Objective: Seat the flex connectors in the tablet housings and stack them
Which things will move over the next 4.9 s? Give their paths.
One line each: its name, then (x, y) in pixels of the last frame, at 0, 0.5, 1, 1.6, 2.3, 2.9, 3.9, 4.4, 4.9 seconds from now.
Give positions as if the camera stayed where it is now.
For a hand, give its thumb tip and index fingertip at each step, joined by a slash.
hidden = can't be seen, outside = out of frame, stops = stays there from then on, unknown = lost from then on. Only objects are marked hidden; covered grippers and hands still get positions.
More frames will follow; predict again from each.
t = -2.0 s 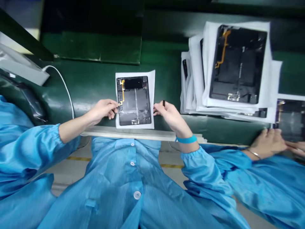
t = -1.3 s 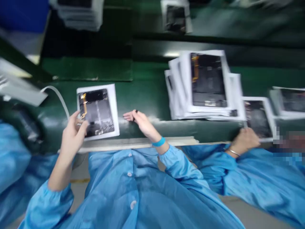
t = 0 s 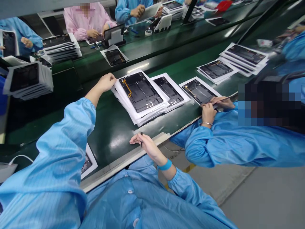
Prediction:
black tablet housing on white foam sheet: (141, 92) (141, 92) (138, 92) (137, 98) (116, 128) (109, 138) (107, 134) stops
black plastic spudger: (141, 139) (145, 136) (151, 130) (167, 114) (140, 150) (109, 157) (87, 156) (87, 157) (115, 139)
left hand: (114, 81)/(115, 82) (113, 79)/(111, 85) (117, 76)/(111, 78) (118, 79)/(115, 86) (96, 118)/(96, 120) (89, 133)/(93, 129) (92, 167)/(90, 160) (91, 167)/(90, 161) (88, 167)/(89, 160)
right hand: (137, 132)/(131, 142) (140, 130)/(134, 139) (148, 123)/(140, 132) (159, 107)/(161, 116) (131, 149)/(139, 156) (101, 159)/(108, 165) (81, 159)/(87, 162) (81, 160)/(87, 162) (112, 137)/(113, 142)

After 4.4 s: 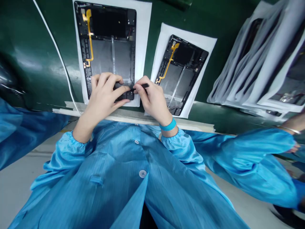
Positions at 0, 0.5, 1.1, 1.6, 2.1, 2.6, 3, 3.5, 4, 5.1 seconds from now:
black plastic spudger: (142, 87) (217, 99) (219, 103) (213, 103) (205, 97) (210, 98) (207, 105) (200, 107) (195, 110) (194, 111)
left hand: (128, 99)/(129, 89) (130, 98)/(130, 89) (154, 106)/(151, 103) (164, 112)/(161, 108) (169, 110)/(168, 104) (169, 109)/(171, 106) (170, 108)/(171, 106) (166, 109)/(169, 107) (170, 111)/(168, 109) (168, 111)/(167, 106)
right hand: (136, 84)/(133, 92) (224, 93)/(198, 98) (234, 100)/(204, 101) (219, 100)/(196, 101) (207, 96)/(187, 100) (216, 97)/(191, 100) (211, 105)/(190, 105) (203, 105)/(187, 106) (198, 108)/(178, 106) (197, 109)/(180, 110)

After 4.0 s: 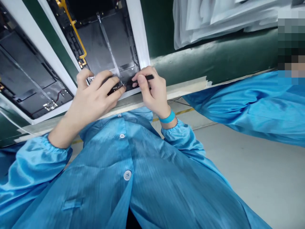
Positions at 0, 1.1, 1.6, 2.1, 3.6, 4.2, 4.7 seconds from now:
black plastic spudger: (145, 78) (143, 79) (145, 79) (143, 79) (143, 72) (151, 64) (155, 65)
left hand: (120, 94)/(124, 91) (120, 94)/(124, 88) (121, 92)/(123, 86) (121, 90)/(119, 87) (120, 95)/(125, 89) (121, 96)/(129, 84) (123, 94)/(136, 78)
right hand: (140, 75)/(130, 83) (138, 77)/(132, 86) (139, 76)/(132, 85) (138, 78)/(131, 85) (135, 72)/(133, 80) (143, 61)/(137, 73) (150, 63)/(140, 72)

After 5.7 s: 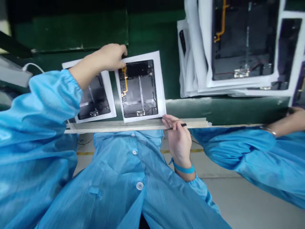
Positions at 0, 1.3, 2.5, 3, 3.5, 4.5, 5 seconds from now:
black tablet housing on white foam sheet: (138, 88) (80, 95) (102, 95) stops
black tablet housing on white foam sheet: (244, 37) (244, 37) (228, 45) (194, 77) (137, 87) (139, 83) (139, 83)
black plastic spudger: (176, 127) (131, 111) (242, 111) (242, 126) (151, 128) (165, 106) (165, 105)
left hand: (124, 66)/(126, 56) (74, 57)/(69, 63) outside (168, 47)/(154, 55) (130, 58)/(126, 57) (146, 112)/(149, 111) (140, 114)/(145, 110)
right hand: (175, 121)/(172, 130) (126, 107)/(122, 113) (264, 96)/(227, 96) (225, 112)/(221, 130) (149, 120)/(142, 128) (161, 104)/(155, 107) (162, 103)/(155, 106)

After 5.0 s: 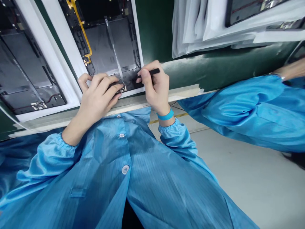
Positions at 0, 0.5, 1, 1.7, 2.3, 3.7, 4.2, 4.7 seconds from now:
black plastic spudger: (150, 73) (144, 76) (145, 76) (143, 77) stops
left hand: (118, 93)/(123, 86) (123, 90)/(125, 88) (123, 91)/(124, 87) (124, 90)/(125, 89) (123, 91)/(124, 86) stops
right hand: (144, 70)/(136, 78) (137, 72)/(133, 83) (140, 72)/(133, 82) (137, 74)/(132, 84) (137, 74)/(134, 85) (135, 76)/(129, 81) (136, 75)/(130, 82) (135, 76)/(130, 83)

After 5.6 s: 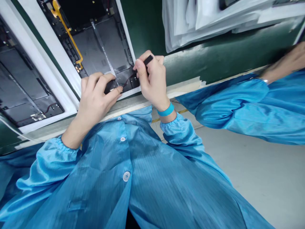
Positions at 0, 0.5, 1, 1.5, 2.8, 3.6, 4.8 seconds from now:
black plastic spudger: (145, 63) (145, 65) (146, 65) (147, 66) (141, 71) (143, 69) (144, 69)
left hand: (116, 95)/(123, 87) (118, 95)/(127, 82) (121, 94)/(131, 80) (123, 91)/(128, 79) (122, 93)/(129, 83) (122, 92)/(128, 84) (122, 94)/(126, 81)
right hand: (136, 60)/(132, 73) (138, 62)/(131, 75) (137, 61)/(128, 73) (143, 63)/(133, 74) (135, 67)/(129, 79) (137, 67)/(128, 77) (137, 67)/(131, 78)

